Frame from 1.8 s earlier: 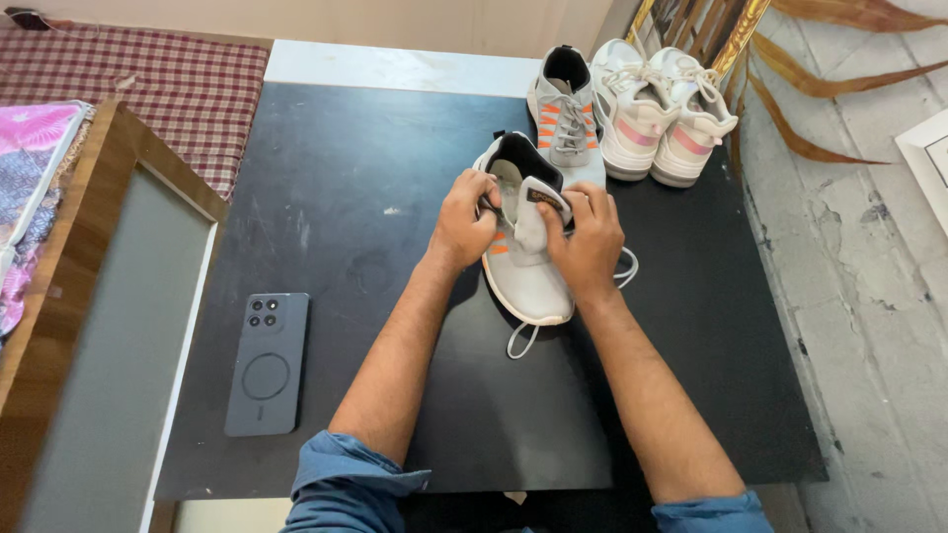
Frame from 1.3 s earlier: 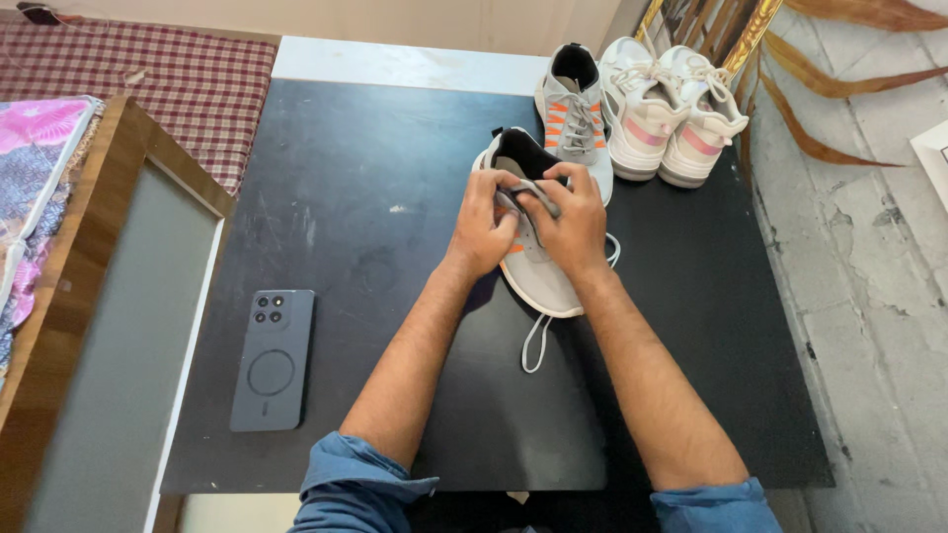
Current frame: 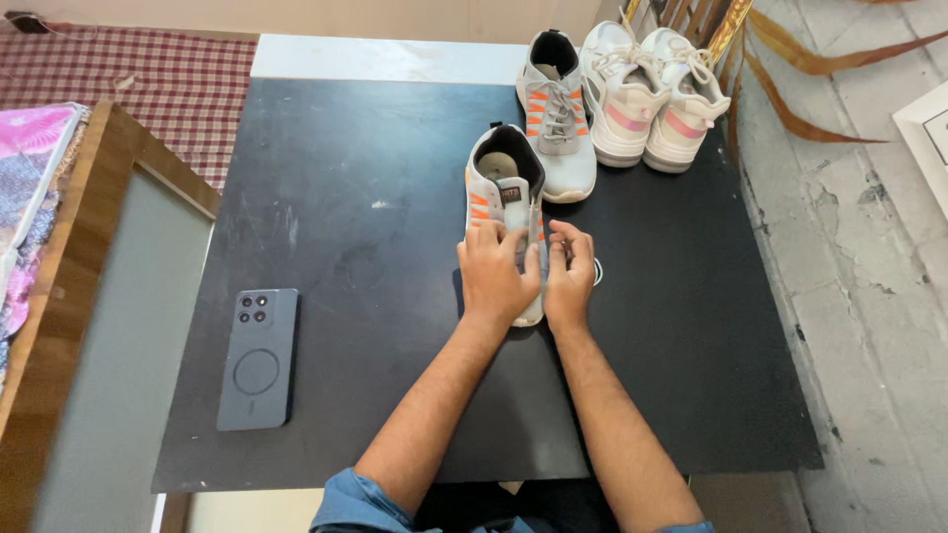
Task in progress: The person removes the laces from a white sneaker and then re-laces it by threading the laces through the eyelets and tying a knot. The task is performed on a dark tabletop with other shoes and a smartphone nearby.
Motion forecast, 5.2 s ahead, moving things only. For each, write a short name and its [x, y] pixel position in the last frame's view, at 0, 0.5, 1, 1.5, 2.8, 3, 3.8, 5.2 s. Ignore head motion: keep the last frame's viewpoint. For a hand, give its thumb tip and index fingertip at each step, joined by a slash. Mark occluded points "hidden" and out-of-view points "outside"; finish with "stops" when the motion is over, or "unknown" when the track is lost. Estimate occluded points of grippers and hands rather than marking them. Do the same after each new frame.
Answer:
white shoelace: [595, 271] [557, 260] [552, 262] [559, 263] [553, 255] [556, 262] [560, 258] [545, 229]
left hand: [534, 252]/[524, 235] [546, 274]/[525, 243] [546, 269]/[542, 259] [525, 253]/[519, 242] [519, 260]/[527, 240] [519, 259]/[522, 243] [513, 250]/[509, 247] [513, 246]/[496, 220]
right hand: [557, 245]/[553, 229] [577, 234]/[560, 235] [572, 228]/[556, 230] [540, 253]/[544, 246] [535, 253]/[539, 250] [541, 253]/[542, 248] [537, 253]/[545, 245] [564, 254]/[559, 253]

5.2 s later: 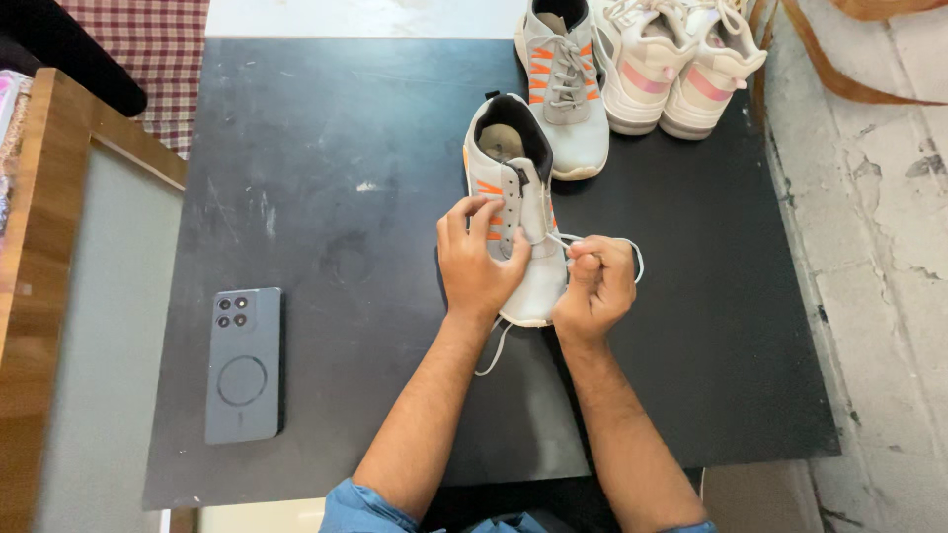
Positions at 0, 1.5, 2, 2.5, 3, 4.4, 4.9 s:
white shoelace: [561, 240] [515, 239] [513, 238] [513, 239] [510, 239] [532, 234] [537, 231]
left hand: [518, 232]/[499, 205] [499, 234]/[496, 234] [497, 233]/[500, 225] [498, 235]/[502, 222] [492, 230]/[494, 225] [484, 230]/[485, 227] [487, 236]/[493, 223]
right hand: [578, 249]/[572, 246] [522, 237]/[527, 230] [517, 237]/[521, 226] [521, 240]/[524, 227] [519, 236]/[524, 224] [562, 238]/[558, 220] [579, 225]/[570, 218]

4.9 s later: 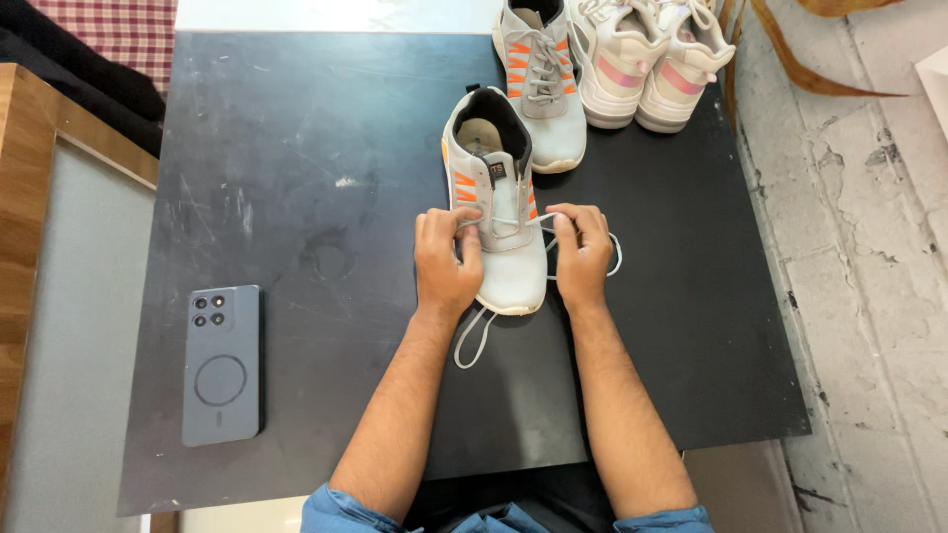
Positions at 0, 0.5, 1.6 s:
white shoelace: [518, 224] [517, 223] [500, 230]
right hand: [559, 217]/[551, 211] [548, 216]/[548, 210] [499, 244]/[512, 216]

